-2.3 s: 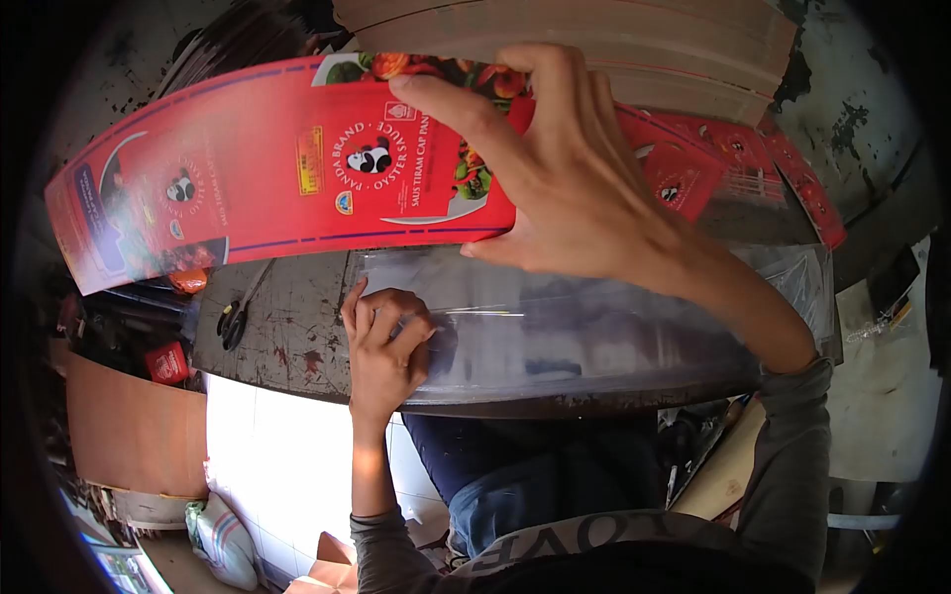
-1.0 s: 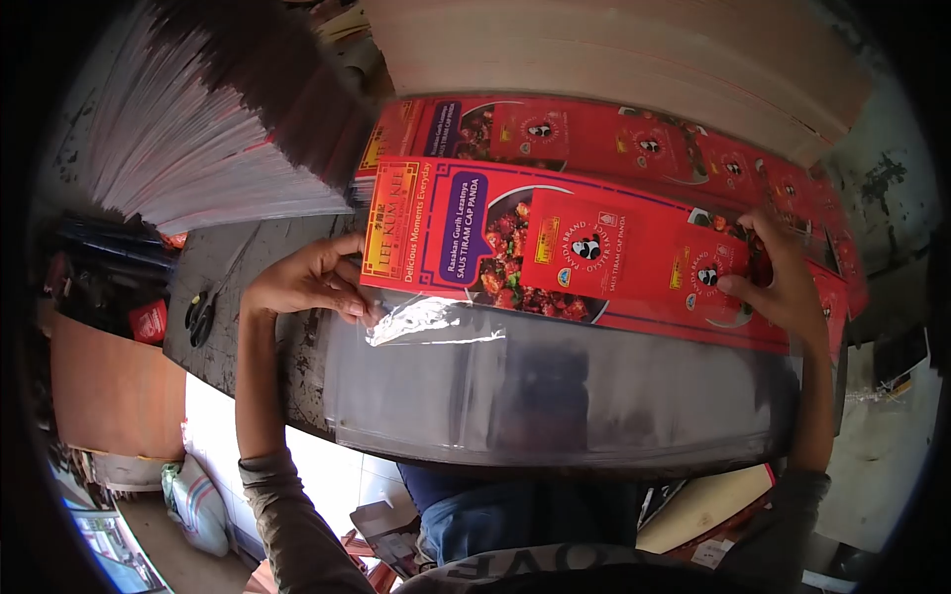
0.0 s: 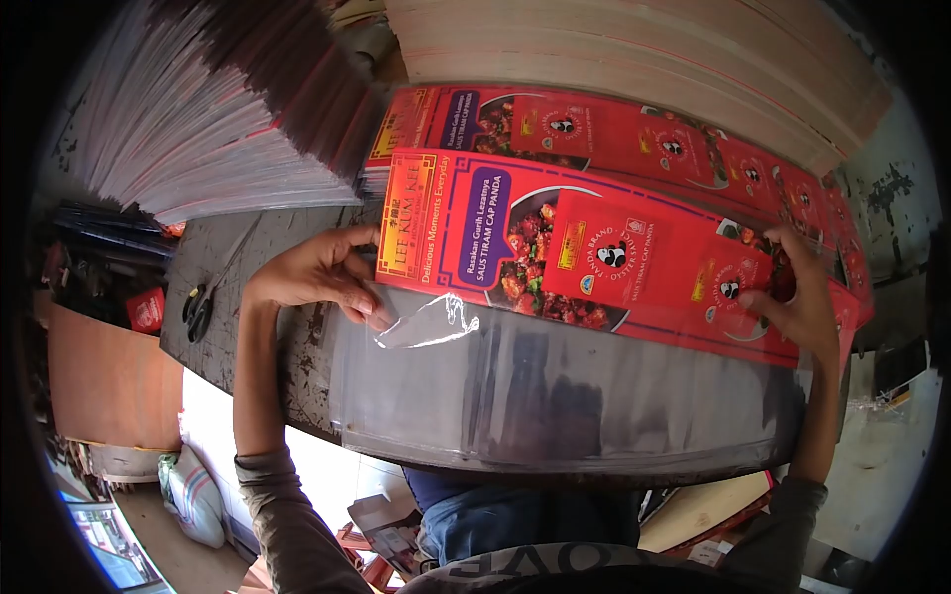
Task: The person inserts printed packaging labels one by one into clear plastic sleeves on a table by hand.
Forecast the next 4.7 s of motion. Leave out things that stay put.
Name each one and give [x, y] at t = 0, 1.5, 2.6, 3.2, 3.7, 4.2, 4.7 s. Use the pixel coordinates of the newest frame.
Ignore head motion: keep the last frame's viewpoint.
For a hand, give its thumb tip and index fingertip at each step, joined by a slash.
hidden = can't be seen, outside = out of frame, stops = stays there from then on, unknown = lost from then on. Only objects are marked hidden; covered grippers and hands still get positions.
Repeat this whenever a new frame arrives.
red printed sauce label: [654, 267] [661, 274] [655, 294] [644, 337] [640, 348] [603, 343] [587, 341]
clear plastic sleeve: [572, 374] [571, 375] [585, 370] [591, 366] [606, 373] [581, 369] [573, 366]
left hand: [373, 304]/[402, 244] [373, 302]/[401, 244] [372, 297]/[397, 238] [374, 295]/[395, 252] [428, 280]/[436, 237] [460, 258]/[472, 220] [480, 308]/[488, 286]
right hand: [737, 306]/[764, 236] [744, 314]/[776, 245] [732, 312]/[755, 259] [727, 343]/[741, 294] [686, 342]/[694, 299] [544, 358]/[551, 290] [543, 359]/[553, 294]

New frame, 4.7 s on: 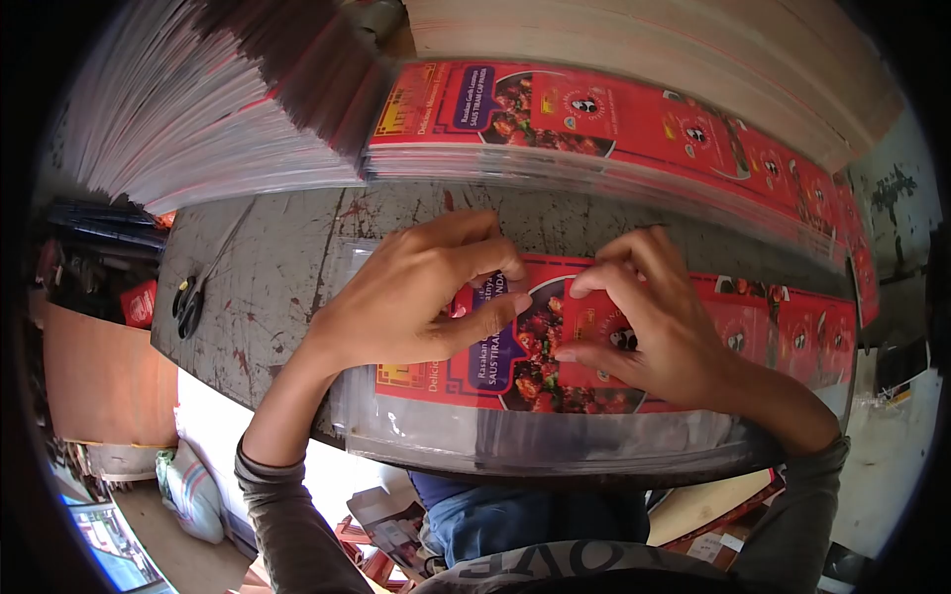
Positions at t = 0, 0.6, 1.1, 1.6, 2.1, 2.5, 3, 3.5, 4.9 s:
red printed sauce label: [617, 336] [613, 340] [615, 337] [612, 336] [612, 333] [612, 334] [654, 346] [672, 340] [671, 340]
clear plastic sleeve: [602, 362] [599, 367] [600, 361] [601, 360] [601, 360] [601, 360] [632, 370] [653, 364] [662, 356]
left hand: [500, 299]/[509, 275] [526, 276]/[543, 259] [472, 199]/[474, 178] [460, 191]/[467, 168] [473, 254]/[489, 209] [425, 183]/[448, 135] [422, 180]/[435, 161] [497, 345]/[479, 251] [467, 323]/[440, 276]
right hand: [568, 355]/[581, 284] [567, 356]/[590, 294] [567, 356]/[591, 297] [568, 354]/[587, 300] [567, 349]/[588, 300] [571, 346]/[589, 299] [587, 345]/[598, 289] [787, 363]/[801, 327] [810, 339]/[830, 326]

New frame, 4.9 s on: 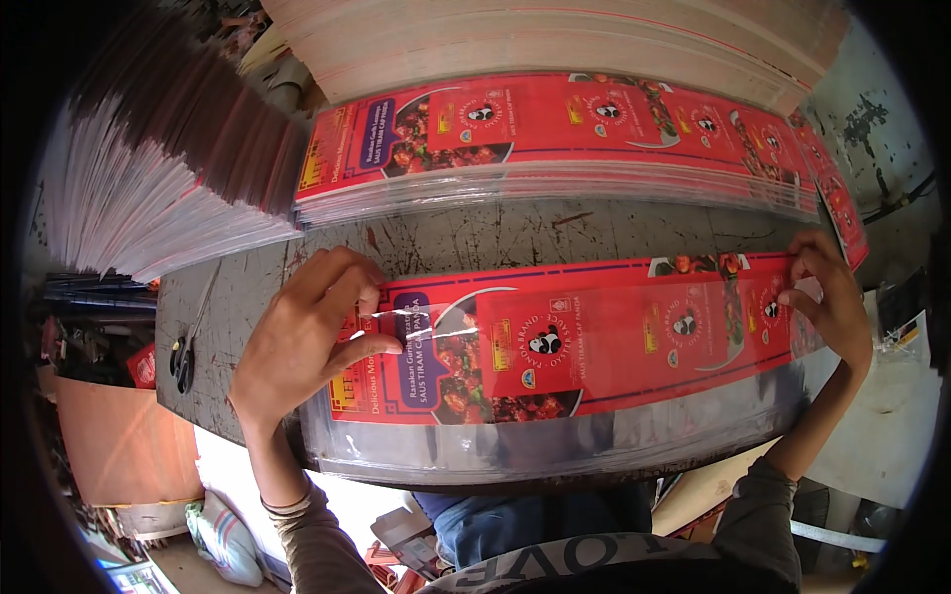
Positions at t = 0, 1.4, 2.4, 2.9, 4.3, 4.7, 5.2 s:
red printed sauce label: [602, 336] [603, 374] [604, 382] [612, 414] [639, 454] [669, 405] [584, 146]
clear plastic sleeve: [594, 353] [593, 374] [595, 379] [605, 401] [621, 412] [653, 370] [582, 147]
left hand: [393, 349]/[357, 313] [393, 331]/[358, 311] [364, 342]/[347, 321] [334, 369]/[306, 357] [214, 348]/[331, 340] [241, 344]/[337, 334] [390, 433]/[396, 372]
right hand: [786, 301]/[806, 283] [789, 297]/[808, 278] [785, 294]/[801, 284] [822, 302]/[847, 301] [866, 311]/[878, 327] [866, 351]/[865, 367] [742, 95]/[760, 110]

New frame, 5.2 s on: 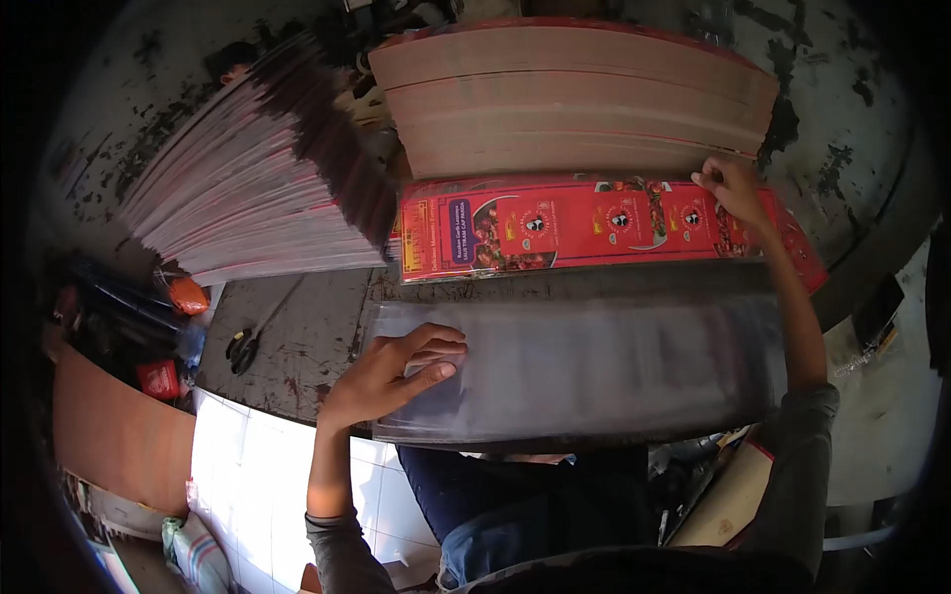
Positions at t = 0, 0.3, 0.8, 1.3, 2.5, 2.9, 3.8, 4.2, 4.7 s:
red printed sauce label: [582, 223] [567, 200] [553, 190] stops
clear plastic sleeve: [582, 226] [567, 203] [554, 194] stops
red printed sauce label: hidden hidden [551, 21] [563, 25] [597, 236] stops
left hand: [455, 372]/[459, 343] [458, 257]/[457, 211] [455, 255]/[454, 211] [447, 259]/[454, 213] [373, 211]/[431, 212] [392, 214]/[433, 214] [384, 214]/[436, 221] [382, 215]/[433, 219] [391, 244]/[380, 212]
right hand: [693, 174]/[709, 183] [667, 176]/[679, 176] [641, 58]/[641, 33] [626, 47]/[629, 20] [648, 245]/[658, 180] [649, 251]/[655, 192] [650, 250]/[653, 207] [651, 247]/[653, 202] [648, 242]/[652, 206]

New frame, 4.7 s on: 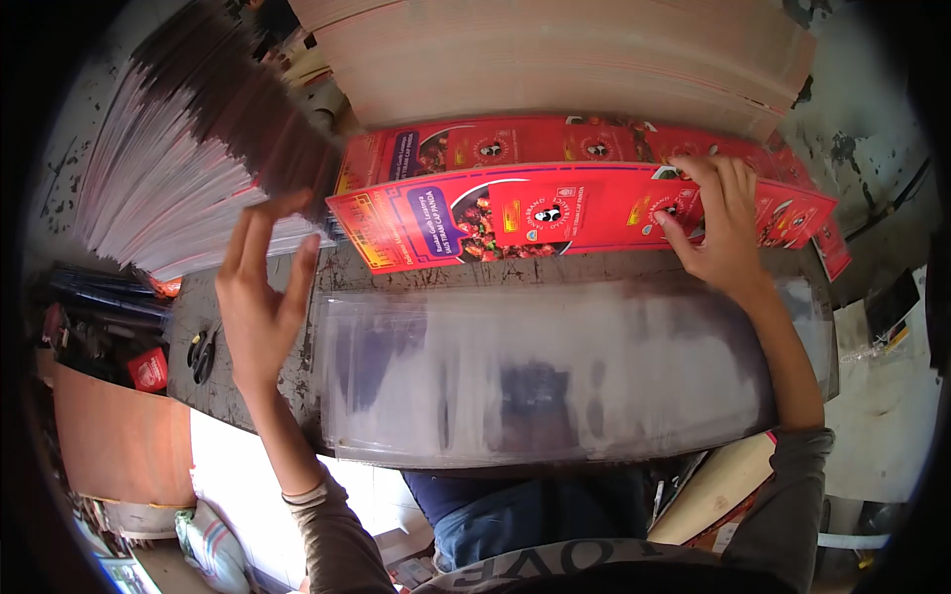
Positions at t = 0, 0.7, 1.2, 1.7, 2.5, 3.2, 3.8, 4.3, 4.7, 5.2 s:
red printed sauce label: [602, 208] [608, 217] [410, 174] [227, 198] [591, 278] [594, 272] [590, 269] [593, 273] [600, 282] [601, 303]
clear plastic sleeve: [553, 371] [587, 374] [579, 370] [568, 367] [585, 374] [543, 378] [538, 379] [539, 382] [545, 378] [551, 370]
left hand: [313, 237]/[296, 195] [395, 366]/[403, 343] [367, 381]/[400, 368] [374, 376]/[381, 373] [373, 356]/[341, 343] [352, 335]/[346, 292] [355, 332]/[350, 291] [354, 332]/[354, 290] [356, 328]/[355, 286] [351, 334]/[350, 284]
right hand: [666, 211]/[676, 167] [679, 206]/[702, 155] [479, 167]/[537, 57] [112, 223]/[138, 68] [614, 260]/[649, 217] [645, 269]/[674, 232] [652, 269]/[678, 225] [656, 273]/[682, 230] [661, 279]/[687, 236] [647, 299]/[664, 254]

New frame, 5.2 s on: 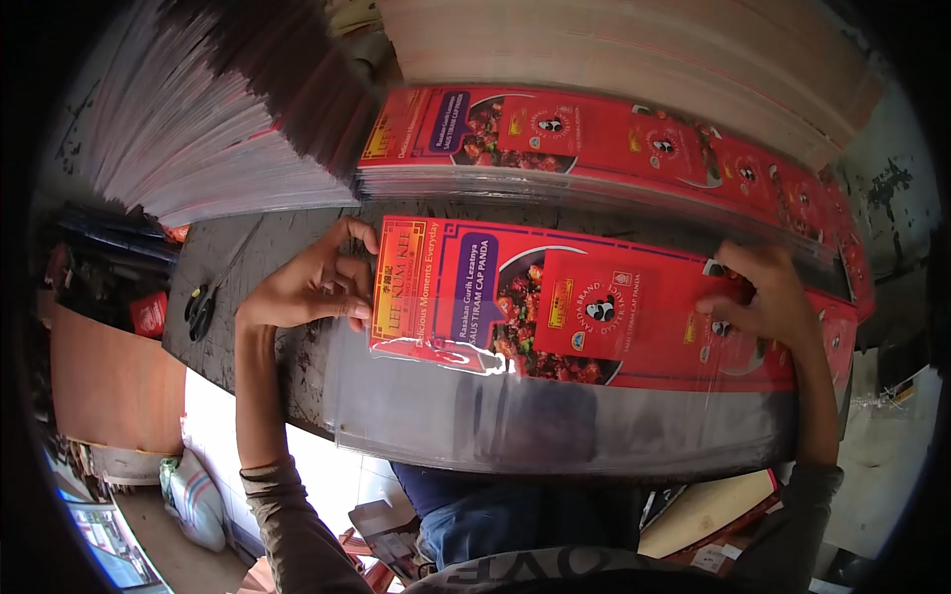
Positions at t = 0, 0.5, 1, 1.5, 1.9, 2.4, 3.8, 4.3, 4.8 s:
red printed sauce label: [654, 315] [647, 339] [639, 327] [631, 328] [633, 338] [633, 343] [627, 360] [621, 347] [622, 350]
clear plastic sleeve: [580, 374] [600, 362] [619, 361] [617, 355] [618, 359] [619, 361] [618, 364] [616, 347] [618, 349]
left hand: [367, 309]/[373, 252] [343, 263]/[332, 228] [448, 326]/[445, 250] [443, 311]/[435, 250] [445, 305]/[433, 261] [441, 301]/[423, 265] [422, 287]/[398, 270] [403, 246]/[384, 245] [400, 241]/[378, 244]
right hand: [696, 316]/[720, 272] [694, 356]/[731, 299] [694, 335]/[704, 259] [729, 336]/[758, 270] [722, 341]/[756, 280] [722, 342]/[766, 291] [758, 315]/[785, 299] [765, 298]/[788, 299] [774, 291]/[790, 295]

